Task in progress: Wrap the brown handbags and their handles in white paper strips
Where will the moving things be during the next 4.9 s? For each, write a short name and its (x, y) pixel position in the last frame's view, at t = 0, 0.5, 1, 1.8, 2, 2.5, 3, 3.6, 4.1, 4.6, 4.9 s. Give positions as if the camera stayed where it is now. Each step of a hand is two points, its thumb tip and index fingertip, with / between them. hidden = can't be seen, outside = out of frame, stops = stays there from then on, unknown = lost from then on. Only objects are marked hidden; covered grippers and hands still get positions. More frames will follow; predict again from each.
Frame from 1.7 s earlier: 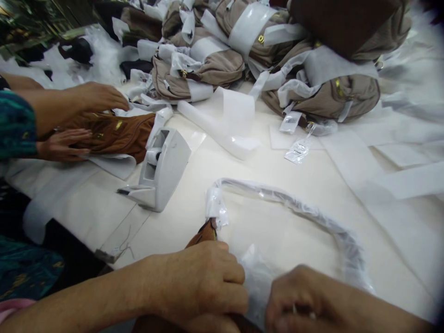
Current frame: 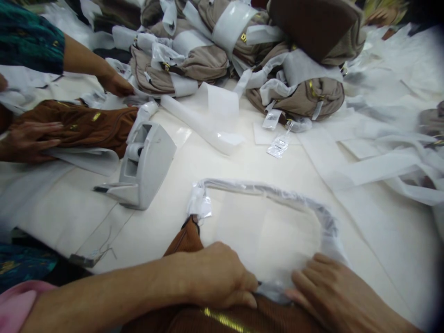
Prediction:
brown corduroy handbag: (250, 316) (238, 297) (238, 299) (256, 287) (258, 288) (259, 293) (220, 289) (234, 287) (242, 293) (235, 301) (267, 267)
left hand: (250, 299)/(239, 290) (247, 263)/(236, 257) (246, 269)/(237, 264) (319, 265)/(319, 252) (317, 258)/(314, 254) (246, 266)/(240, 265) (224, 255)/(216, 253) (204, 206)/(205, 210) (188, 201)/(193, 190) (181, 234)/(177, 205) (203, 202)/(198, 179)
right hand: (288, 285)/(304, 290) (270, 259)/(267, 257) (252, 291)/(279, 290) (332, 232)/(328, 237) (329, 229)/(322, 227) (322, 241)/(315, 222) (256, 288)/(266, 298) (274, 293)/(283, 297) (269, 266)/(276, 274) (251, 216)/(258, 209) (267, 190)/(271, 195)

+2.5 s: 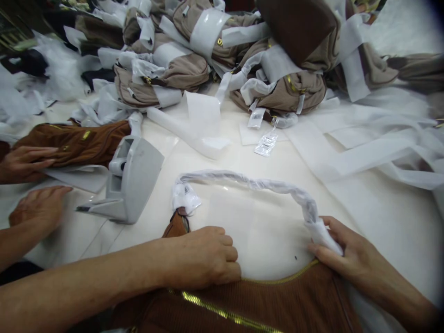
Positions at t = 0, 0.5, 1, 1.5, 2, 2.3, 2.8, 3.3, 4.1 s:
brown corduroy handbag: (250, 305) (209, 304) (221, 301) (225, 308) (222, 317) (252, 277) (276, 234) stops
left hand: (230, 278)/(223, 277) (208, 267)/(199, 266) (185, 217)/(189, 221) (169, 214)/(175, 202) (165, 249)/(161, 219) (186, 213)/(181, 189) (183, 197)/(182, 180) outside outside
right hand: (312, 243)/(305, 222) (243, 300)/(255, 310) (262, 305)/(274, 309) (253, 276)/(263, 284) (236, 223)/(247, 213) (250, 194)/(256, 198) unknown

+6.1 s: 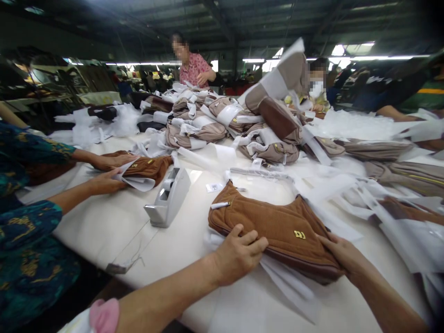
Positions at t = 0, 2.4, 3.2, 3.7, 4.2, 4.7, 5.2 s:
brown corduroy handbag: (274, 229) (256, 245) (261, 250) (266, 245) (266, 246) (264, 249) (261, 245)
wide white paper strip: (239, 305) (254, 189) outside stops
folded white paper strip: (277, 277) (277, 277) (277, 277) (272, 290) (275, 291) (272, 302) (272, 298)
left hand: (261, 252)/(259, 253) (244, 280)/(243, 286) (249, 283)/(242, 285) (254, 280)/(249, 276) (257, 272)/(267, 266) (249, 291)/(264, 274) (251, 287)/(263, 284)
right hand: (313, 231)/(312, 234) (263, 182)/(266, 183) outside (262, 290)/(266, 272) (262, 281)/(268, 273) (260, 287)/(264, 282) (271, 273)/(267, 277)

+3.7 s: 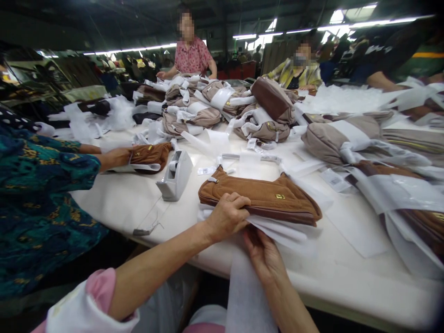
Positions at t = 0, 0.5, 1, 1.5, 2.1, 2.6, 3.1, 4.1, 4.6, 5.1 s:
brown corduroy handbag: (258, 199) (258, 199) (258, 204) (255, 202) (254, 204) (256, 204) (252, 206) (254, 200) (249, 193) (246, 194)
wide white paper strip: (246, 296) (246, 296) (246, 296) (246, 296) (246, 296) (241, 276) (255, 194) (256, 194) (255, 191) (253, 196)
folded white paper strip: (264, 228) (267, 231) (265, 239) (265, 237) (210, 225) stops
left hand: (250, 221)/(246, 220) (251, 216)/(259, 211) (247, 232)/(257, 220) (249, 231)/(257, 226) (250, 234)/(256, 228) (250, 234)/(258, 228) (249, 235)/(249, 225) (245, 216)/(248, 200) (242, 211)/(245, 201) (240, 212)/(243, 200)
right hand: (256, 228)/(259, 220) (256, 225)/(261, 221) (255, 229)/(259, 227) (263, 219)/(261, 224) (263, 236)/(261, 238) (267, 301)/(256, 294) (264, 192)/(260, 187) (255, 186)/(255, 183) (260, 177)/(267, 168) (248, 177)/(253, 176)

